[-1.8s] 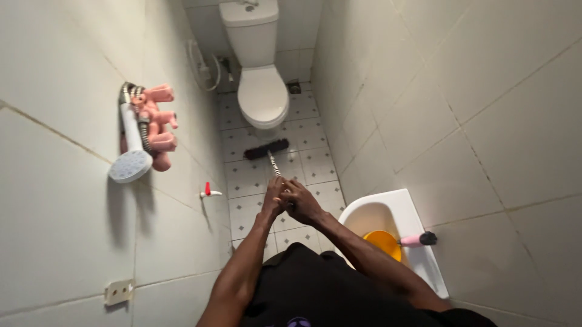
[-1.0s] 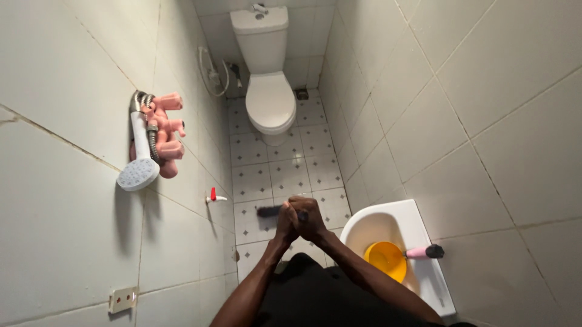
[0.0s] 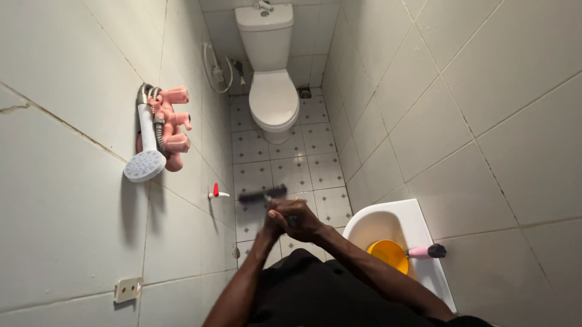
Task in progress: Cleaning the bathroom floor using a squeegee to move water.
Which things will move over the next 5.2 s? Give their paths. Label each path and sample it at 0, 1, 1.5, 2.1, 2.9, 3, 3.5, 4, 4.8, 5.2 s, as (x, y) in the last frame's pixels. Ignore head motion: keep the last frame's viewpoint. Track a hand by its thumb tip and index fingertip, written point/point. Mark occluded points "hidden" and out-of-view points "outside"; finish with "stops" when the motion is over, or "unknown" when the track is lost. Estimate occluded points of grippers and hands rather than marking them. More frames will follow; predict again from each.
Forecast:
long-handled black floor squeegee: (265, 195) (264, 186) (265, 242) (258, 209) (256, 167) (257, 173) (259, 235) (290, 209) (256, 164) (256, 185)
left hand: (296, 209)/(287, 213) (297, 225)/(295, 220) (298, 215)/(297, 218) (290, 218)/(285, 217) (279, 210)/(280, 205) (285, 211)/(283, 206) (291, 203)/(297, 214) (296, 213)/(294, 214) (269, 199)/(271, 201) (289, 221)/(284, 214)
right hand: (273, 213)/(286, 221) (281, 225)/(284, 228) (282, 209)/(292, 220) (269, 217)/(280, 222) (269, 218)/(270, 216) (270, 215)/(270, 214) (281, 198)/(292, 209) (271, 204)/(290, 217) (260, 217)/(262, 216) (270, 220)/(276, 223)

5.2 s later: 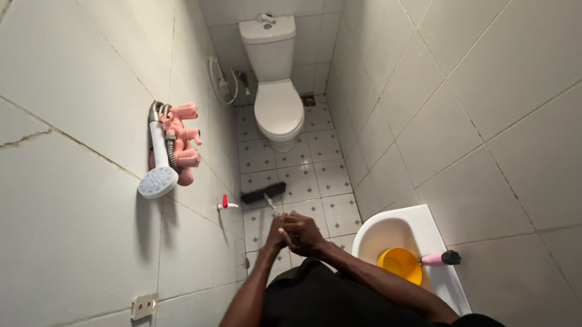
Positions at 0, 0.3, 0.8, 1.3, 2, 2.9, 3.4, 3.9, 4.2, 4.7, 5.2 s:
long-handled black floor squeegee: (266, 195) (268, 231) (306, 222) (273, 194) (267, 181) (310, 228) (283, 207) (287, 162) (289, 172) (286, 227) (317, 220)
left hand: (299, 230)/(293, 223) (306, 230)/(298, 231) (311, 224)/(307, 222) (308, 219)/(303, 219) (295, 229)/(295, 226) (308, 225)/(310, 224) (315, 219)/(308, 218) (297, 199)/(301, 200) (308, 223)/(309, 214) (322, 219)/(318, 216) (323, 223)/(320, 222)
right hand: (281, 230)/(287, 234) (288, 221)/(299, 228) (288, 217)/(306, 228) (288, 225)/(297, 233) (284, 238)/(286, 235) (293, 221)/(307, 229) (293, 219)/(306, 227) (290, 223)/(292, 220) (296, 231)/(306, 232) (306, 208)/(312, 219) (300, 207)/(315, 223)

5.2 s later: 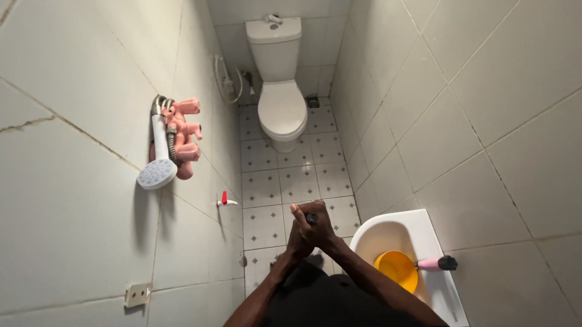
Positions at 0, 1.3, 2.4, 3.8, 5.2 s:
long-handled black floor squeegee: (311, 219) (265, 179) (267, 260) (276, 216) (264, 168)
left hand: (317, 223)/(314, 221) (287, 219)/(287, 213) (296, 256)/(290, 230) (293, 275)/(294, 274) (291, 274)/(295, 269)
right hand: (293, 205)/(308, 221) (272, 228)/(278, 230) (284, 220)/(298, 231) (290, 210)/(301, 225) (267, 198)/(276, 208)

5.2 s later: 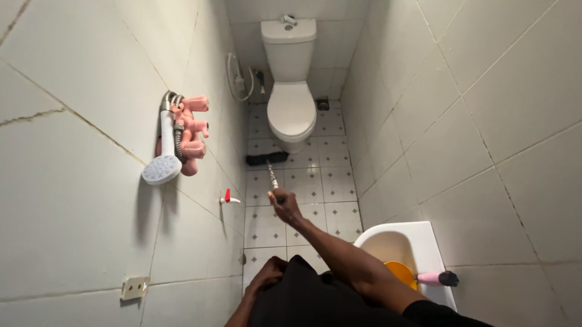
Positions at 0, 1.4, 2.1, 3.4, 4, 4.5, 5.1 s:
long-handled black floor squeegee: (268, 163) (297, 220) (264, 156) (261, 256) (287, 199) (297, 161) (291, 204)
left hand: (286, 271)/(291, 266) (296, 250)/(292, 240) (277, 207)/(282, 198) (305, 219)/(301, 217) (300, 225)/(297, 225) (304, 206)/(305, 207) (320, 228)/(314, 224)
right hand: (269, 193)/(276, 204) (284, 205)/(296, 221) (267, 213)/(272, 215) (284, 210)/(298, 224) (286, 217)/(296, 227) (290, 213)/(294, 215) (309, 210)/(313, 221)

